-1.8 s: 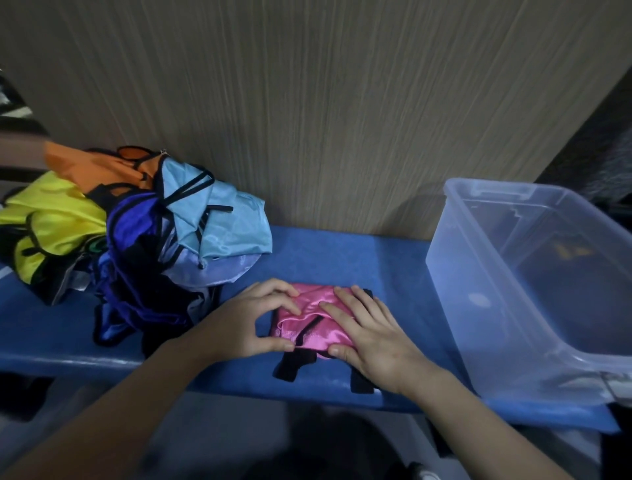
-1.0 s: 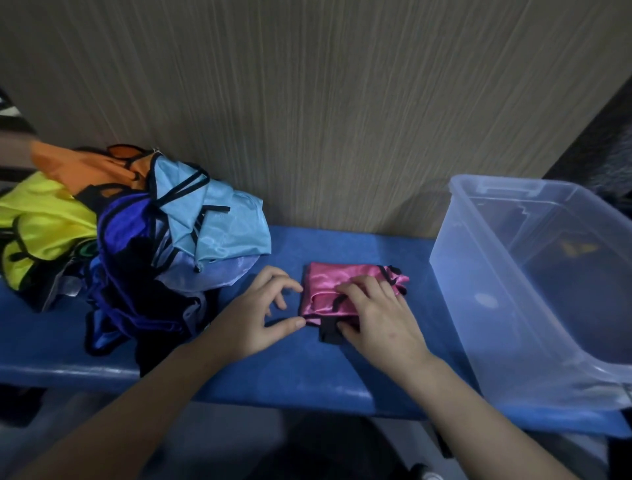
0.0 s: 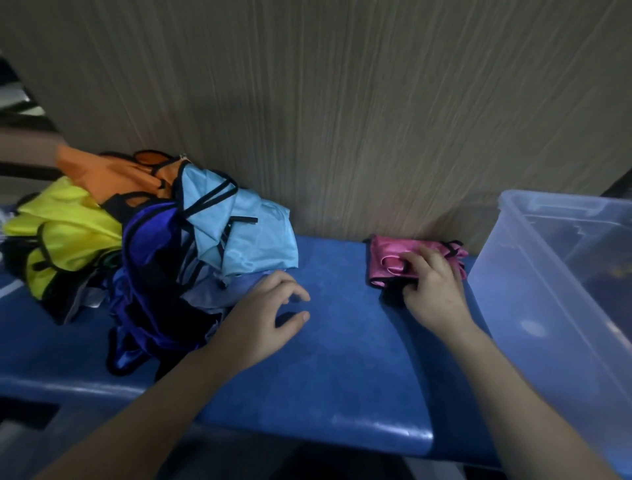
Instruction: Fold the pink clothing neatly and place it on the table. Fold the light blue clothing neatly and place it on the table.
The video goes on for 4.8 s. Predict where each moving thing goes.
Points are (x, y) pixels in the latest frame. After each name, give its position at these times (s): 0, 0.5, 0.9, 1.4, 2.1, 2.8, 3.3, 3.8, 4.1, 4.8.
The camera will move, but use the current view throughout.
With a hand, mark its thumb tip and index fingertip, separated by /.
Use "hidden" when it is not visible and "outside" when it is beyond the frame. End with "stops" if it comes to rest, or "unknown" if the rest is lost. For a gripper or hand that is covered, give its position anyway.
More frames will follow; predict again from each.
light blue sports bib: (237, 226) (237, 226) (234, 230) (247, 266) (326, 353) (321, 346) (319, 361) (313, 355) (317, 361) (405, 461)
left hand: (307, 316)/(308, 303) (221, 269)/(221, 250) (233, 271)/(238, 258) (289, 310)/(303, 293) (324, 434)/(338, 371) (308, 374)/(321, 371) (353, 413)/(348, 376) (381, 410)/(379, 393) (403, 430)/(408, 393) (387, 441)/(385, 449)
right hand: (412, 291)/(405, 257) (316, 301)/(311, 270) (267, 304)/(264, 275) (292, 317)/(312, 291) (444, 397)/(433, 395) (419, 447)/(383, 395) (361, 428)/(377, 417) (398, 393)/(398, 432) (413, 397)/(412, 426) (538, 470)/outside

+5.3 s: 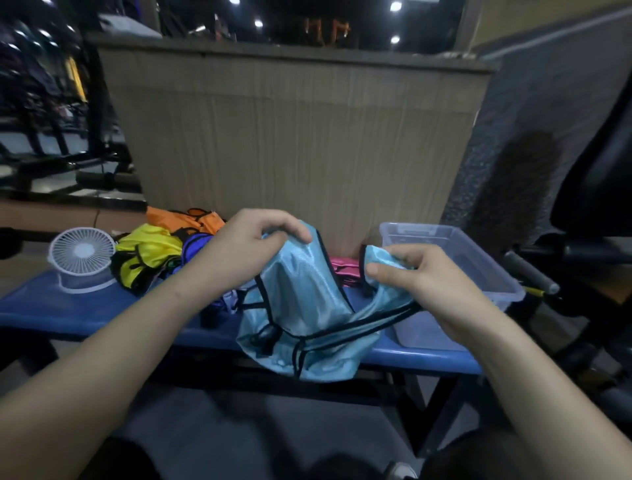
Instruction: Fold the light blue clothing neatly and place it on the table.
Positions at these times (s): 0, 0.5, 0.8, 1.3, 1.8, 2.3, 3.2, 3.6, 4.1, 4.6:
light blue sports bib: (311, 312) (318, 362) (332, 375) (313, 362) (309, 356) (304, 378) (304, 381) (305, 380) (306, 404) (305, 395)
left hand: (281, 231)/(309, 241) (291, 175)/(310, 171) (268, 214)/(273, 210) (223, 225)/(250, 231) (193, 230)/(249, 230) (225, 235)/(243, 236) (263, 259)/(281, 250) (298, 290)/(317, 264) (316, 291)/(326, 271) (285, 299)/(307, 286)
right hand: (366, 267)/(366, 277) (419, 210)/(423, 229) (409, 231)/(434, 245) (398, 235)/(416, 234) (389, 245)/(403, 249) (390, 242)/(404, 247) (363, 257)/(372, 281) (326, 278)/(315, 280) (310, 282)/(300, 286) (308, 293)/(303, 304)

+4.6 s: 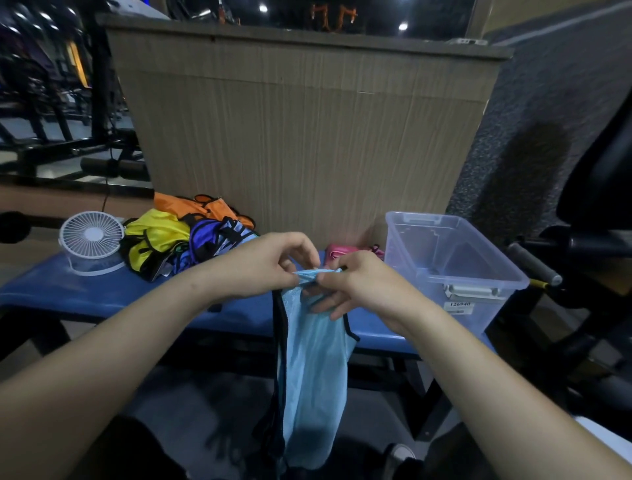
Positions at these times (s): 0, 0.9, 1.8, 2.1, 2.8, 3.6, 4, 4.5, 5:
light blue sports bib: (314, 371) (325, 377) (293, 371) (287, 366) (283, 360) (282, 368) (291, 349) (297, 324) (294, 317)
left hand: (295, 280)/(317, 268) (315, 286)/(315, 273) (318, 268)/(314, 275) (314, 254)/(310, 259) (299, 250)/(299, 253) (280, 246)/(281, 247) (265, 225)/(265, 226) (261, 192)/(259, 194) (267, 168)/(259, 174)
right hand: (318, 275)/(313, 285) (316, 282)/(325, 267) (314, 289)/(330, 268) (311, 333)/(321, 313) (295, 362)/(315, 354) (328, 358)/(344, 348) (334, 315)/(351, 323) (344, 294)/(355, 300) (348, 282)/(360, 282)

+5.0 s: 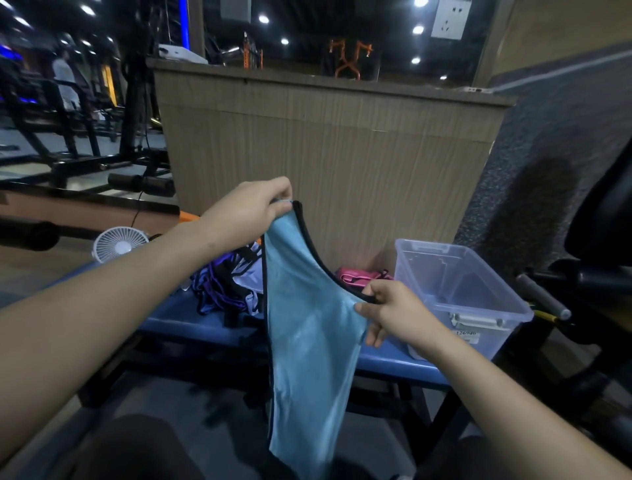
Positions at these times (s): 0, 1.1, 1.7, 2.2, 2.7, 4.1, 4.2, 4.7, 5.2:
light blue sports bib: (309, 336) (303, 277) (305, 262) (315, 258) (316, 263) (317, 310) (311, 311) (311, 318) (310, 327)
left hand: (292, 202)/(284, 206) (292, 172)/(289, 180) (299, 150)/(298, 156) (309, 150)/(307, 155) (311, 158)/(310, 160) (304, 309)/(310, 312) (303, 330)/(309, 333) (301, 355)/(317, 342) (297, 276)/(289, 270)
right hand: (359, 306)/(371, 307) (348, 252)/(348, 256) (345, 224)/(344, 226) (348, 217)/(347, 220) (346, 221)/(342, 222) (349, 314)/(344, 310) (350, 320)/(343, 314) (347, 300)/(341, 298) (332, 288)/(335, 284)

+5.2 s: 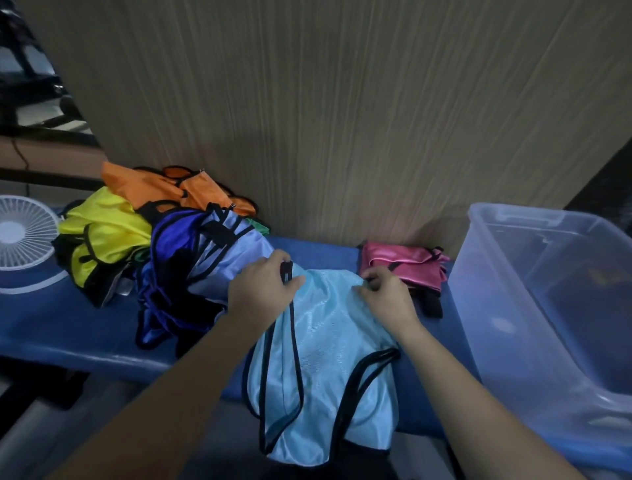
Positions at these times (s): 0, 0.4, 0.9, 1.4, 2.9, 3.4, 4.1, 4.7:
light blue sports bib: (324, 356) (324, 359) (321, 356) (318, 354) (321, 348) (314, 332) (316, 323) (319, 356)
left hand: (301, 273)/(288, 260) (283, 282)/(282, 283) (276, 280)/(283, 267) (268, 277)/(282, 273) (291, 292)/(283, 269) (293, 251)/(282, 252) (292, 259)/(287, 250) (259, 358)/(274, 350)
right hand: (358, 287)/(362, 278) (356, 300)/(351, 274) (373, 285)/(371, 260) (350, 278)/(345, 254) (354, 277)/(360, 279) (366, 256)/(364, 257) (376, 273)/(371, 267) (387, 362)/(377, 359)

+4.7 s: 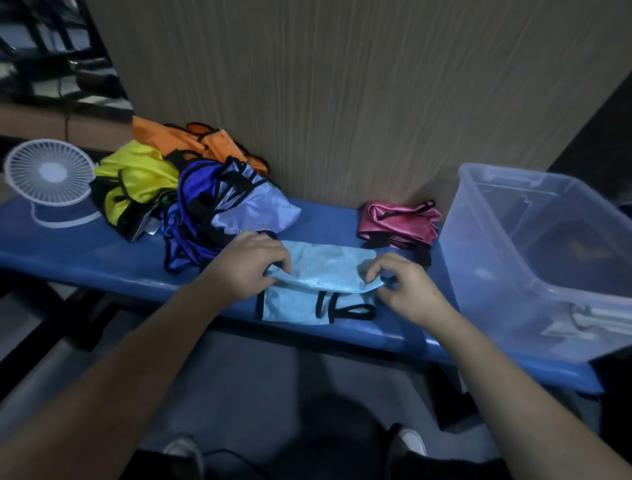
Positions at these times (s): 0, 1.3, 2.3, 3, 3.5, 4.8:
light blue sports bib: (321, 281) (328, 288) (340, 296) (331, 269) (338, 264) (338, 267)
left hand: (270, 282)/(283, 275) (317, 303)/(306, 254) (363, 260)/(348, 256) (331, 226)/(324, 227) (322, 243)/(324, 219) (313, 246)/(318, 222)
right hand: (379, 290)/(370, 284) (364, 296)/(377, 279) (393, 286)/(402, 282) (356, 255)/(355, 249) (365, 254)/(369, 242) (366, 260)/(361, 238)

